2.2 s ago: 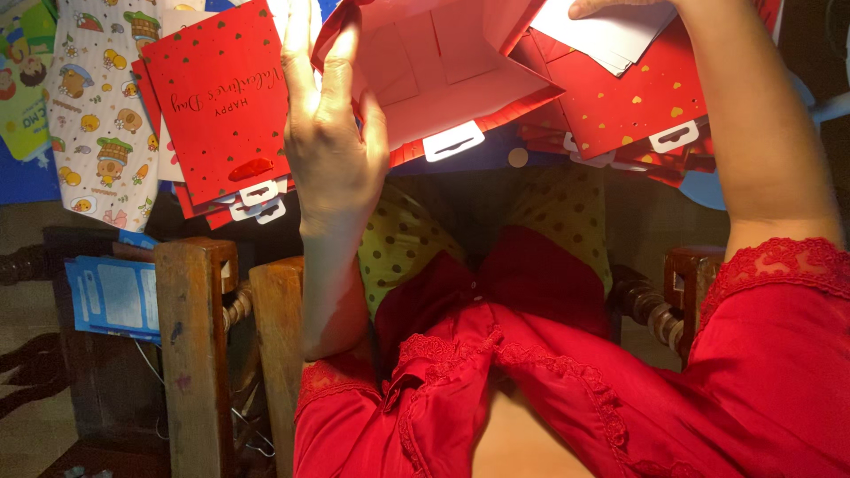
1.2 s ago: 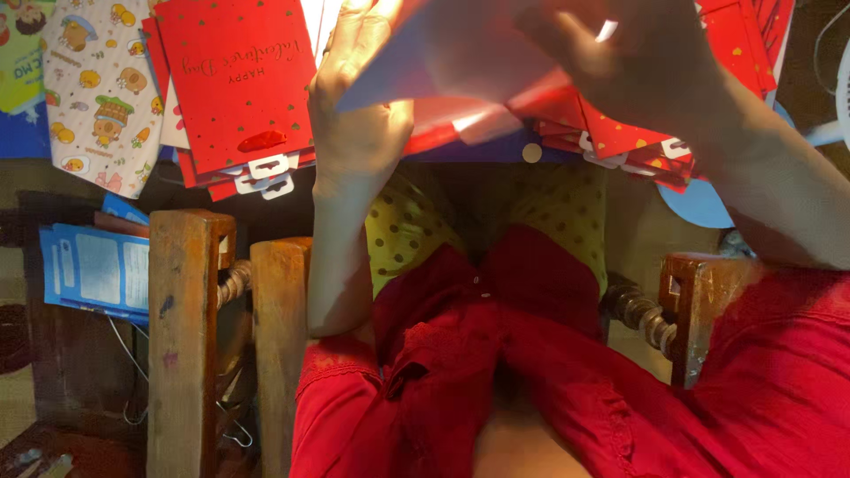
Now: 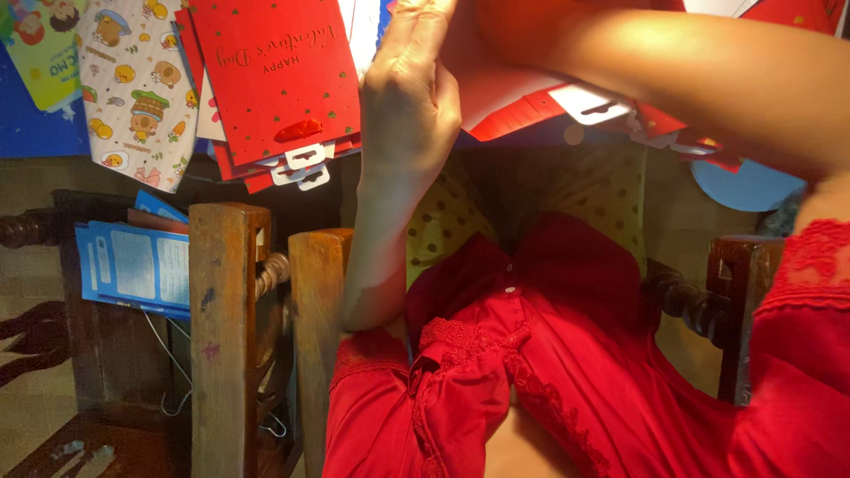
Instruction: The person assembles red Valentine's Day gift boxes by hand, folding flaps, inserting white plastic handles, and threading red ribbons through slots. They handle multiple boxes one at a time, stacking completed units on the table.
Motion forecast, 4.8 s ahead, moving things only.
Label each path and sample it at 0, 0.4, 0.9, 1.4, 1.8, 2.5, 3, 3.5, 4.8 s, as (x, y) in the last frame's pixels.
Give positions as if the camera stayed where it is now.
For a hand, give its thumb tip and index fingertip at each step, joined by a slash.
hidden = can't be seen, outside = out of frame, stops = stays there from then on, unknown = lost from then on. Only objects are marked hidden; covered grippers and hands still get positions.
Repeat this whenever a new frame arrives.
red Valentine's Day gift bag: (498, 73) (512, 85) (502, 52) (539, 79) (515, 55) (515, 82) (522, 90) (515, 99) (509, 96)
left hand: (426, 61)/outside (435, 75)/outside (427, 55)/outside (462, 104)/(502, 29) (423, 64)/outside (399, 68)/(392, 17) (483, 52)/outside (455, 60)/(451, 35) (493, 110)/(475, 59)
right hand: (486, 51)/(490, 43) (466, 68)/(466, 54) (543, 71)/(534, 50) (475, 74)/(468, 61) (482, 74)/(463, 64) (603, 15)/outside (569, 30)/outside (588, 38)/outside (531, 107)/(512, 92)

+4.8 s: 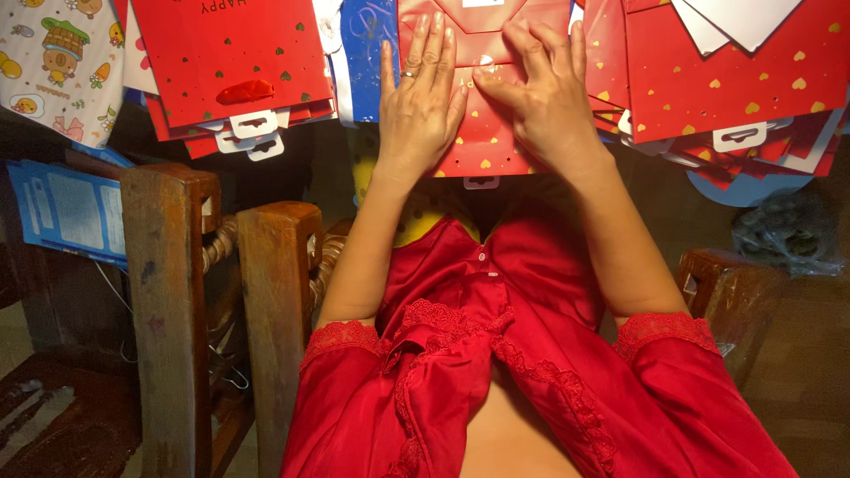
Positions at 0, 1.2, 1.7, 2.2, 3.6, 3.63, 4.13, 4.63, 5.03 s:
red Valentine's Day gift bag: (483, 77) (471, 75) (467, 68) (469, 67) (472, 86) (471, 85) (445, 84) (459, 71) (470, 68)
red satin ribbon: hidden hidden hidden hidden (476, 137) (476, 137) (458, 123) (448, 71) (455, 63)
left hand: (466, 89)/(449, 29) (463, 90)/(432, 29) (471, 173)/(477, 109) (481, 108)/(474, 101) (466, 136)/(469, 122) (466, 135)/(470, 123) (443, 120)/(448, 111) (376, 53)/(380, 37) (391, 35)/(396, 25)

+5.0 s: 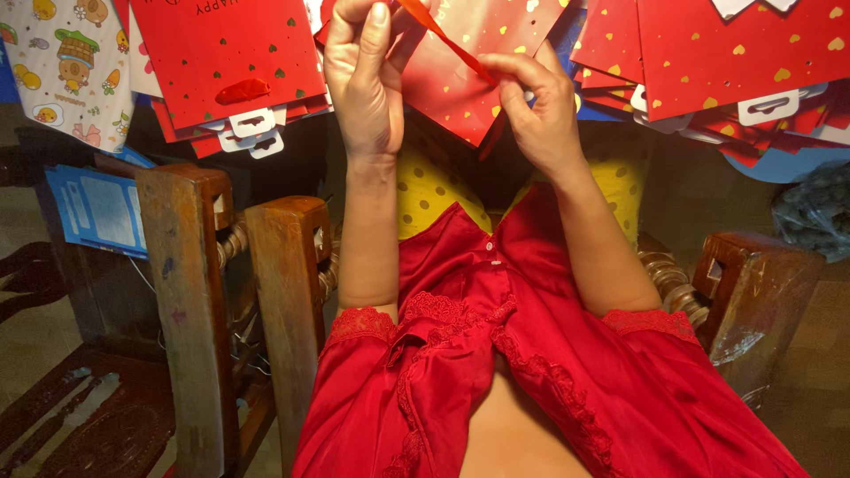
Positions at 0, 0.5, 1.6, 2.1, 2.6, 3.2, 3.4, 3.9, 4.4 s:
red Valentine's Day gift bag: (465, 46) (463, 42) (463, 42) (448, 39) (445, 41) (445, 43) (445, 48) stops
red satin ribbon: (449, 42) (456, 56) (456, 48) (475, 85) (492, 67) (491, 65) (485, 50) (498, 62) (508, 82)
left hand: (376, 17)/(380, 6) outside outside outside (514, 31)/(509, 36) (505, 22)/(514, 26) (472, 15)/(491, 18) (481, 33)/(498, 29) (498, 58)/(504, 44)
right hand: (507, 79)/(489, 60) (502, 84)/(490, 72) (501, 83)/(492, 77) (519, 66)/(548, 13) (536, 50)/(540, 14) (529, 47)/(528, 59) (533, 56)/(532, 61) (575, 70)/(572, 63) (619, 67)/(617, 57)

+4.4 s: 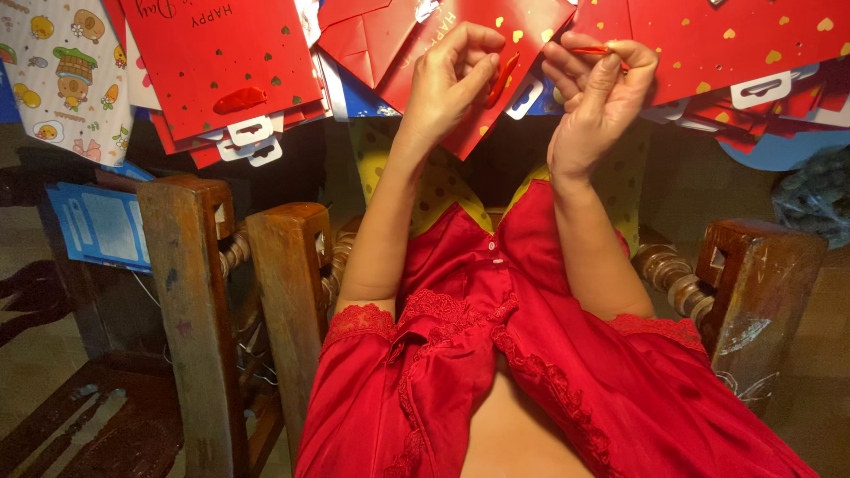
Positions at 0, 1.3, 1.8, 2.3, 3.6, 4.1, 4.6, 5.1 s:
red Valentine's Day gift bag: (445, 50) (441, 44) (424, 32) (443, 67) (387, 55) (379, 63) (371, 75) (369, 82)
red satin ribbon: (505, 77) (489, 57) (444, 25) (493, 93) outside outside (467, 3) (471, 75)
left hand: (494, 54)/(499, 40) (472, 101)/(463, 101) (419, 74)/(411, 66) (445, 120)/(440, 106) (503, 57)/(452, 15) (485, 68)/(450, 21) (450, 75)/(434, 39) (448, 74)/(441, 41)
right hand: (615, 56)/(613, 47) (489, 115)/(499, 122) (507, 122)/(489, 101) (543, 80)/(526, 37) (496, 62)/(487, 54) outside outside (472, 74)/(476, 67)

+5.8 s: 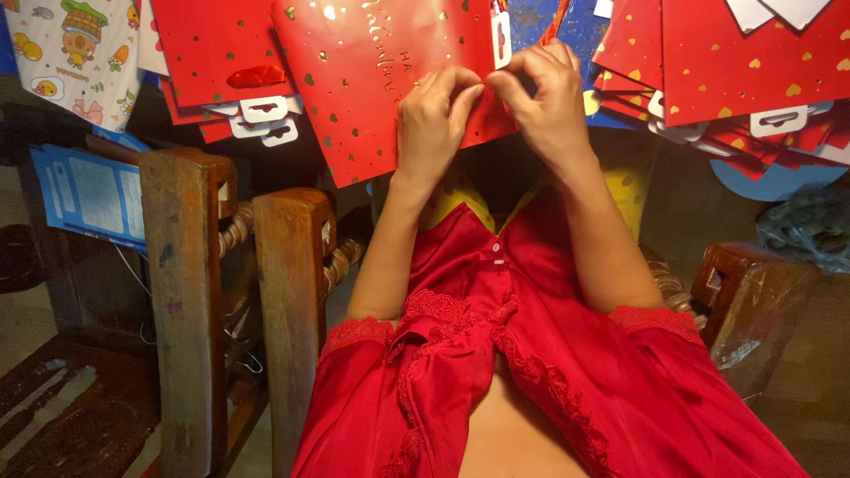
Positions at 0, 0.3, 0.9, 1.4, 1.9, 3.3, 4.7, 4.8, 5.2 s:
red Valentine's Day gift bag: (396, 73) (398, 71) (411, 69) stops
red satin ribbon: (489, 81) (465, 70) (435, 66) (437, 71) (455, 71) (468, 111) (478, 70) (481, 70) (494, 73)
left hand: (479, 84)/(470, 80) (421, 68)/(415, 65) (338, 62)/(344, 49) (340, 56)/(343, 36) outside (487, 21)/(475, 14) (453, 27)/(466, 12) (460, 28)/(470, 12) (488, 62)/(485, 33)
right hand: (495, 74)/(505, 73) (504, 58)/(522, 53) (514, 56)/(532, 44) (487, 68)/(487, 58) (494, 85)/(511, 87) (492, 38)/(498, 24) (565, 7)/(556, 11) (572, 8)/(562, 10) (598, 13)/(589, 3)

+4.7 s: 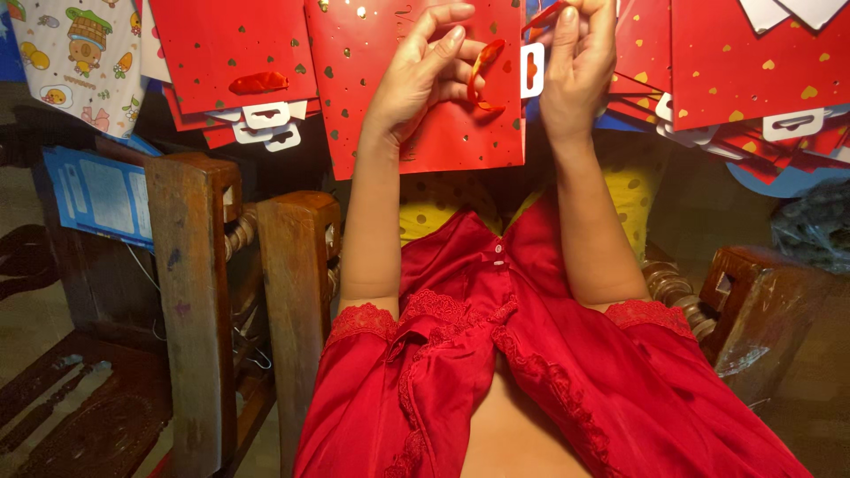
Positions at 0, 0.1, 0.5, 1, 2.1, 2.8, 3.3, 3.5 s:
red satin ribbon: (481, 73) (484, 73) (497, 75) (507, 68) (487, 62) (493, 63) (486, 66) (492, 93)
left hand: (454, 30)/(469, 13) (462, 31)/(473, 12) (491, 64)/(489, 35) (519, 93)/(495, 43) (472, 118)/(476, 80) (486, 127)/(493, 88) (474, 130)/(483, 90) (485, 156)/(499, 114)
right hand: (571, 8)/(561, 12) (578, 9)/(568, 10) (605, 13)/(596, 2) (605, 14)/(599, 0) (496, 105)/(498, 94) (490, 85)/(494, 69) (483, 143)/(485, 132) (480, 127)/(481, 108)

